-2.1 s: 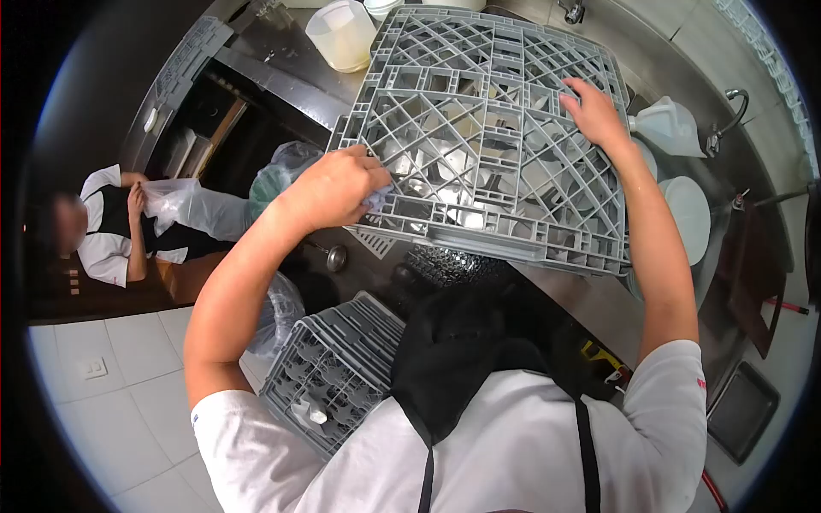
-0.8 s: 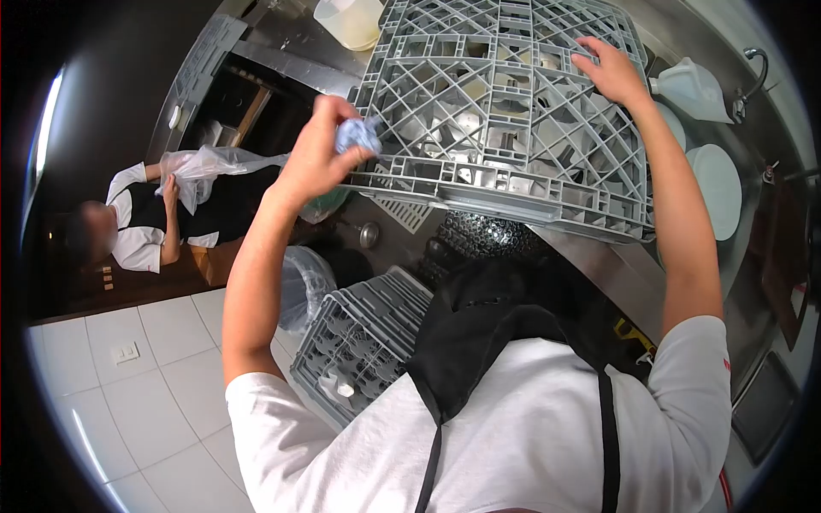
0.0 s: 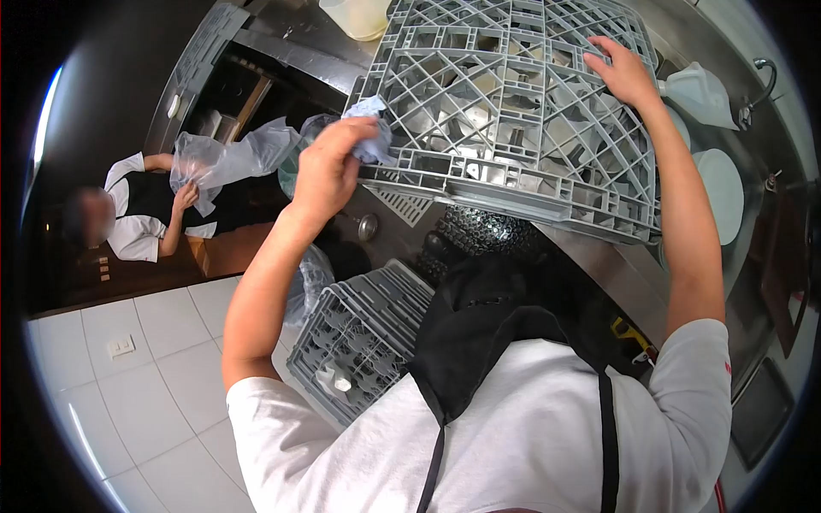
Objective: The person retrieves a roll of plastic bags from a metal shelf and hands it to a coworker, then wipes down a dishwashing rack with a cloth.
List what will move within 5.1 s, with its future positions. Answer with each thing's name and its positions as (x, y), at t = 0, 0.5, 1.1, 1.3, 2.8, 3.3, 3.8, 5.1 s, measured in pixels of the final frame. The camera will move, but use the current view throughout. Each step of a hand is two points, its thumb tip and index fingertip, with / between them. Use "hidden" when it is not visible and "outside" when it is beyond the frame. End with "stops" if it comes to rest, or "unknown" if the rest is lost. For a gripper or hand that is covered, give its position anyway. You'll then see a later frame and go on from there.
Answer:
light blue cleaning cloth: (371, 132) (377, 124) (396, 128) (389, 120) (481, 120) (481, 119) (482, 121) (539, 61)
left hand: (350, 155)/(376, 123) (379, 158)/(379, 130) (389, 152)/(399, 140) (384, 148)/(389, 143) (490, 149)/(491, 115) (491, 146)/(486, 115) (492, 147)/(487, 115) (547, 84)/(545, 62)

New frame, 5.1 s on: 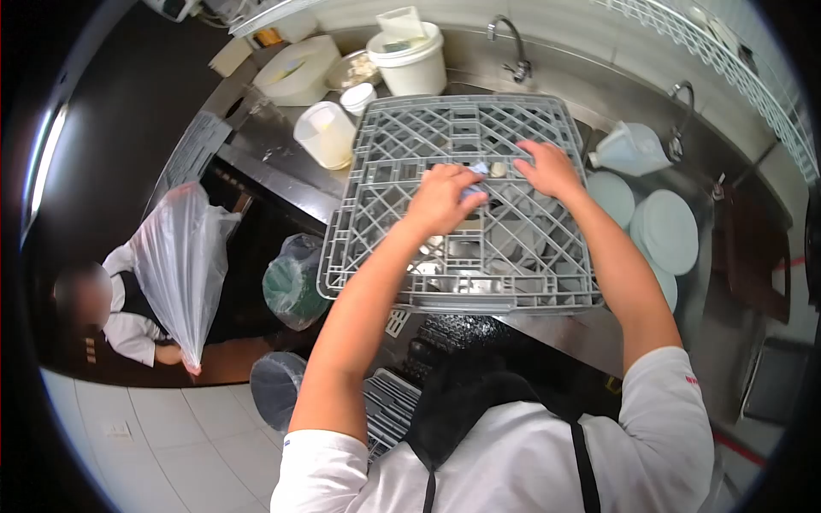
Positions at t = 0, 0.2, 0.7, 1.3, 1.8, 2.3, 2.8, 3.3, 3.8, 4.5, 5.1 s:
light blue cleaning cloth: (473, 181) (472, 181) (471, 183) (470, 183) (447, 195) (504, 169) (525, 143) (510, 175) (502, 189) (535, 202) (541, 191)
left hand: (482, 200)/(478, 180) (482, 200)/(478, 180) (482, 202)/(477, 182) (484, 201)/(469, 170) (458, 226)/(443, 175) (456, 216)/(431, 183) (454, 188)/(430, 179) stops
right hand: (518, 163)/(521, 144) (516, 163)/(520, 143) (518, 161)/(520, 143) (518, 162)/(518, 140) (446, 202)/(430, 164) (497, 176)/(495, 155) (513, 160)/(519, 142) (509, 188)/(503, 180) (513, 194)/(502, 182) (554, 202)/(535, 208) (558, 195)/(538, 196)

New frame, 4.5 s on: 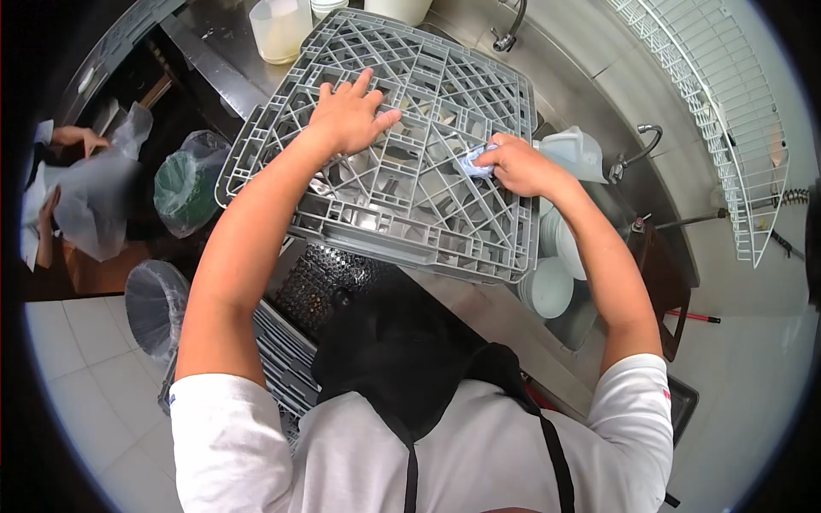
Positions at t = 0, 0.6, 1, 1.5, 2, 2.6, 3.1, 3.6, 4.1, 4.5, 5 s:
light blue cleaning cloth: (476, 162) (487, 154) (480, 161) (477, 158) (491, 176) (498, 186) (473, 181) (482, 193) (490, 209) (494, 211) (482, 205)
left hand: (395, 113)/(372, 101) (398, 117)/(374, 102) (397, 117)/(373, 103) (396, 118)/(371, 104) (399, 119)/(374, 101) (401, 125)/(373, 103) stops
right hand: (495, 169)/(473, 168) (502, 164)/(481, 157) (500, 174)/(479, 166) (492, 165)/(473, 159) (510, 183)/(490, 177) (512, 197)/(492, 190) (494, 185)/(474, 185) (500, 204)/(482, 201) (508, 218)/(492, 217) (513, 221)/(496, 218) (503, 216)/(487, 213)

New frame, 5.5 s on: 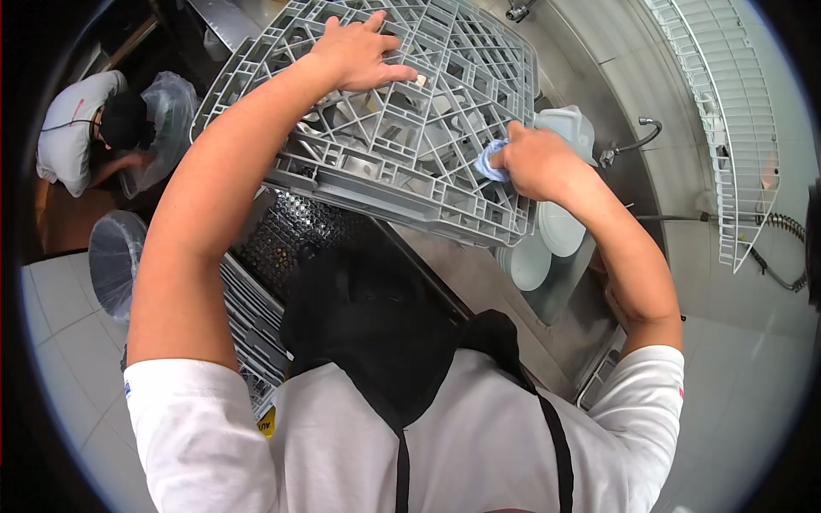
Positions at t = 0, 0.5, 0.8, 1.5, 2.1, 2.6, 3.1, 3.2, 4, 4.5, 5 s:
light blue cleaning cloth: (493, 160) (487, 167) (496, 168) (521, 165) (500, 190) (498, 190) (518, 185) (515, 170) (467, 167) stops
right hand: (519, 179)/(494, 171) (513, 181)/(493, 175) (517, 182)/(498, 177) (541, 181)/(518, 178) (522, 205)/(503, 198) (513, 207)/(496, 200) (541, 199)/(520, 191) (537, 187)/(514, 179) (489, 177)/(465, 170) (479, 177)/(458, 166) (484, 178)/(465, 165)

